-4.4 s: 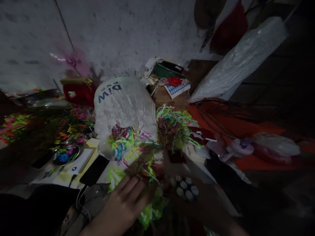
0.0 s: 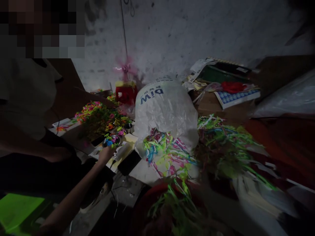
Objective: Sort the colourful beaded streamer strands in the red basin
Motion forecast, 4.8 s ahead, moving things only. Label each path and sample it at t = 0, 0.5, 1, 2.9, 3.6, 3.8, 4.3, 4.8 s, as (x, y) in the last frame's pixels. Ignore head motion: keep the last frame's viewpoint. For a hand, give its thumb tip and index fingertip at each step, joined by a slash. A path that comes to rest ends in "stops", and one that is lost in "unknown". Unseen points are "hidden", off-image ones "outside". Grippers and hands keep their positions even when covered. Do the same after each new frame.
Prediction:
bunch of green streamer strands: hidden hidden (147, 181) (163, 209) (179, 223) (181, 228) outside (172, 214)
handful of white round beads: hidden hidden (205, 223) (265, 186) outside outside outside outside
left hand: (118, 151)/(116, 152) (114, 140)/(111, 140) (151, 182)/(149, 179) (172, 218)/(166, 209) (189, 225)/(192, 223) (186, 226)/(189, 220) outside (177, 218)/(180, 216)

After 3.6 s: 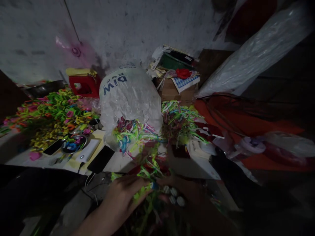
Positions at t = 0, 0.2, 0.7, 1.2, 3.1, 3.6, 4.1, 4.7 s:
bunch of green streamer strands: (141, 192) (142, 195) (147, 210) (139, 188) (147, 204) (117, 191) (130, 192) (146, 193)
handful of white round beads: (174, 196) (171, 200) (164, 207) (223, 134) (163, 219) (160, 221) (214, 126) (168, 190)
left hand: (148, 189)/(151, 187) (145, 192)/(150, 186) (150, 205)/(155, 200) (143, 189)/(145, 187) (141, 195)/(152, 193) (149, 207)/(161, 210) unknown
right hand: (164, 200)/(156, 186) (166, 206)/(154, 193) (165, 212)/(156, 213) (204, 134)/(204, 129) (162, 211)/(152, 204) (158, 212)/(157, 215) (198, 129)/(199, 127) (159, 192)/(155, 184)

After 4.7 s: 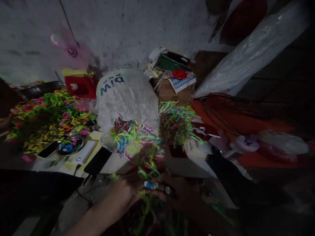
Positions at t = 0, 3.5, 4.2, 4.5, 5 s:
bunch of green streamer strands: (143, 193) hidden (160, 194) (161, 208) (164, 213)
handful of white round beads: (165, 189) hidden (184, 192) (192, 203) hidden
left hand: (148, 191)/(150, 190) (147, 168)/(153, 160) (159, 192)/(161, 186) (156, 194)/(165, 185) (147, 199)/(167, 194)
right hand: (155, 192)/(152, 185) (177, 187)/(173, 181) (171, 194)/(163, 184) (174, 204)/(165, 189) (172, 211)/(165, 212)

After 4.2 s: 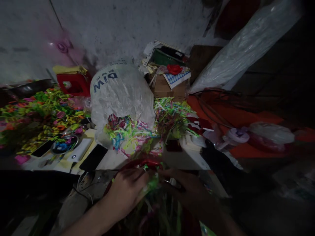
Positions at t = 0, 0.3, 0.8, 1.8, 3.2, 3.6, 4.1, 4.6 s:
bunch of green streamer strands: (150, 184) (149, 197) (152, 202) (145, 175) hidden hidden hidden hidden
handful of white round beads: (173, 182) (180, 190) hidden hidden hidden hidden hidden hidden
left hand: (149, 182)/(152, 178) (144, 183)/(154, 176) (137, 190)/(156, 184) (144, 180)/(145, 177) (142, 222)/(148, 213) (137, 180)/(143, 174) (131, 167)/(134, 159) (133, 173)/(142, 164)
right hand: (160, 184)/(154, 175) (163, 193)/(154, 180) (161, 200)/(155, 201) (156, 177)/(150, 172) (179, 232)/(171, 229) (187, 150)/(189, 134) (179, 173)/(176, 161) (173, 176)/(169, 164)

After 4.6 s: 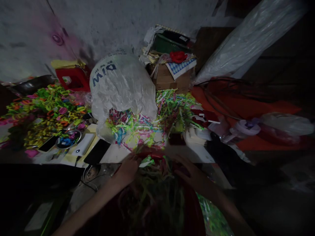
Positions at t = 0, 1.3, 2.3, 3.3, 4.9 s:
bundle of colourful beaded strands: hidden hidden (159, 169) (151, 198) (142, 171)
right hand: (176, 170)/(172, 158) (170, 184)/(165, 180) (165, 184)/(164, 179) (163, 196)/(153, 178) (170, 176)/(171, 174)

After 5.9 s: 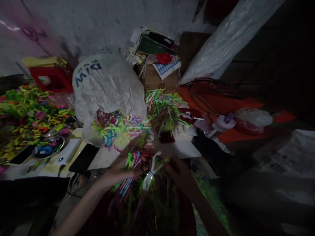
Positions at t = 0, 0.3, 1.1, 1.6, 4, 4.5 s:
bundle of colourful beaded strands: (130, 172) (141, 172) (138, 177) (137, 184) hidden hidden
white and green beaded strand: (152, 173) (155, 170) (152, 168) (151, 183) hidden hidden
left hand: (142, 171)/(144, 160) (151, 183)/(150, 172) (143, 194)/(147, 180) (148, 201)/(149, 185) unknown
right hand: (164, 163)/(165, 167) (163, 156)/(163, 156) (151, 193)/(149, 193) (147, 190)/(151, 188) (141, 187)/(141, 182) (143, 187)/(149, 188)

